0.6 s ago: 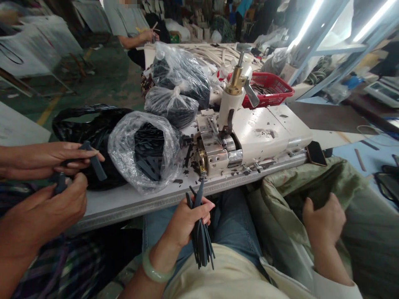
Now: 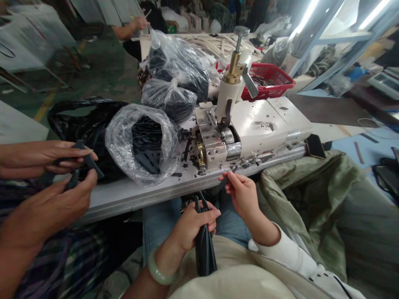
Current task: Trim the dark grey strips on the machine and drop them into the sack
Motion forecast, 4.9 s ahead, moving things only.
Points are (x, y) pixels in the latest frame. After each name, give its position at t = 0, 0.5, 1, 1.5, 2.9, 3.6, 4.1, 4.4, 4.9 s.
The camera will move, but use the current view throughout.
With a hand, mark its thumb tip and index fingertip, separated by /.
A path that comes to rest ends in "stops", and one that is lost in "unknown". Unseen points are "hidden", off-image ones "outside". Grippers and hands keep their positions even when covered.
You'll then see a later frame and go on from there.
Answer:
bundle of dark grey strips: (204, 238) (205, 229) (205, 233) (207, 229) (203, 225) (199, 225) (199, 224) (211, 234) (202, 227)
dark grey strip: (221, 184) (222, 191) (223, 182) (221, 182) (229, 151) (226, 144) hidden hidden hidden
left hand: (220, 210)/(215, 212) (217, 201)/(214, 202) (218, 203)/(220, 203) (218, 202)/(216, 202) (215, 200)/(216, 199) (210, 198)/(210, 196) (211, 197)/(213, 196) (224, 204)/(221, 210) (212, 196)/(215, 198)
right hand: (227, 174)/(221, 178) (228, 174)/(223, 177) (220, 177)/(224, 186) (222, 180)/(220, 180) (232, 148)/(230, 156) (229, 141)/(227, 149) unknown

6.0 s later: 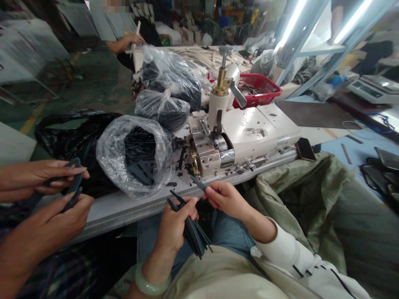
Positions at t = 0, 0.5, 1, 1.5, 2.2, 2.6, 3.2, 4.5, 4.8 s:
bundle of dark grey strips: (190, 226) (187, 223) (187, 222) (190, 223) (197, 236) (195, 239) (195, 230) (188, 226) (201, 229)
dark grey strip: (201, 185) (218, 153) (226, 150) hidden hidden hidden hidden hidden hidden
left hand: (198, 199)/(196, 204) (194, 198)/(192, 199) (195, 197)/(192, 199) (198, 195)/(200, 199) (200, 200)/(206, 210) (201, 206)/(206, 205) (199, 200)/(195, 205) (193, 194)/(195, 199) (204, 193)/(210, 203)
right hand: (206, 187)/(206, 197) (220, 154)/(219, 162) (227, 152)/(224, 159) (299, 192)/(304, 190) (220, 250)/(210, 241) (236, 198)/(236, 200) (236, 194)/(227, 204) (308, 180)/(295, 180) (263, 209)/(257, 201)

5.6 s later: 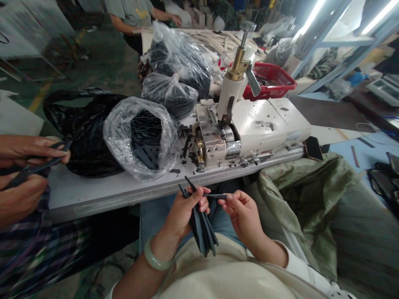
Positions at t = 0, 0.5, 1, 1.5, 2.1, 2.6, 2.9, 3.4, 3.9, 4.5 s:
bundle of dark grey strips: (199, 220) (193, 213) (193, 214) (192, 214) (188, 211) (188, 211) (183, 207) (185, 207) (185, 209) (194, 219)
dark grey strip: (216, 196) (212, 193) (205, 192) (205, 193) (211, 193) (198, 187) (223, 143) (223, 140) (293, 178) hidden
left hand: (204, 189)/(209, 192) (198, 184)/(201, 184) (198, 183)/(202, 186) (198, 186)/(199, 189) (194, 184)/(194, 185) (195, 182)/(195, 185) (187, 177)/(188, 181) (190, 177)/(190, 181) (190, 179)/(191, 183) (202, 191)/(203, 194)
right hand: (227, 196)/(233, 202) (238, 181)/(224, 195) (211, 195)/(207, 205) (215, 205)/(208, 195) (221, 204)/(222, 188) (206, 197)/(198, 189) (224, 145)/(221, 154) (225, 137)/(223, 148) (298, 177)/(300, 178) (203, 223)/(211, 231)

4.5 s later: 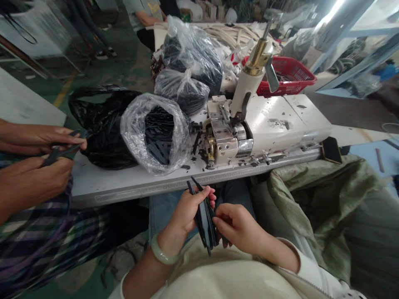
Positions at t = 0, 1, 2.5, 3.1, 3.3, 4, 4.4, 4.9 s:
bundle of dark grey strips: (204, 215) (208, 212) (200, 205) (209, 227) (202, 225) (205, 223) stops
dark grey strip: hidden (222, 199) (317, 167) hidden hidden hidden hidden hidden
dark grey strip: hidden hidden hidden (214, 189) (222, 189) (224, 182) (224, 183) (221, 186)
left hand: (213, 188)/(213, 191) (219, 187)/(216, 195) (208, 179)/(208, 182) (229, 204)/(224, 206) (222, 201)/(221, 201) stops
right hand: (214, 220)/(221, 228) (224, 203)/(216, 209) (314, 173)/(301, 175) (215, 188)/(211, 196) (227, 173)/(223, 179) (229, 175)/(221, 173) (226, 180)/(223, 178) (224, 179)/(221, 183)

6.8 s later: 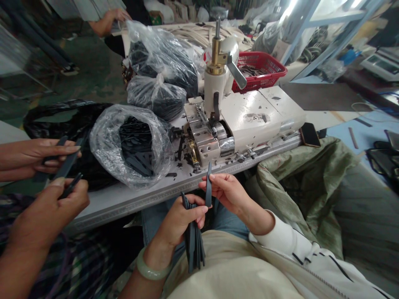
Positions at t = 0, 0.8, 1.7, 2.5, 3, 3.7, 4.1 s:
bundle of dark grey strips: (193, 233) (191, 231) (191, 228) (190, 227) (190, 226) (203, 228) (197, 240)
dark grey strip: (208, 184) (206, 186) (215, 153) (216, 153) (220, 144) hidden hidden
left hand: (209, 208)/(205, 209) (205, 201)/(203, 205) (206, 198)/(209, 198) (204, 197)/(207, 195) (205, 197)/(208, 195) (211, 191)/(221, 201) (205, 198)/(212, 211)
right hand: (211, 176)/(204, 179) (206, 178)/(200, 181) (213, 150)/(215, 158) (215, 147)/(217, 154) (218, 139)/(220, 146) (258, 206)/(252, 196) (207, 245)/(198, 244)

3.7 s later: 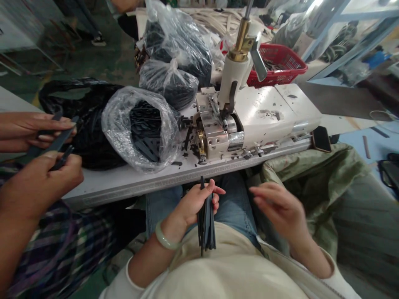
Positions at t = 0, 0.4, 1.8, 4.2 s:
bundle of dark grey strips: (206, 216) (199, 227) (193, 211) (194, 198)
left hand: (216, 182)/(225, 193) (210, 189)/(215, 201) (204, 183)/(210, 182) (203, 171)/(203, 179)
right hand: (262, 202)/(257, 191) (209, 233)/(200, 231) (223, 183)/(227, 187) (297, 186)/(305, 179)

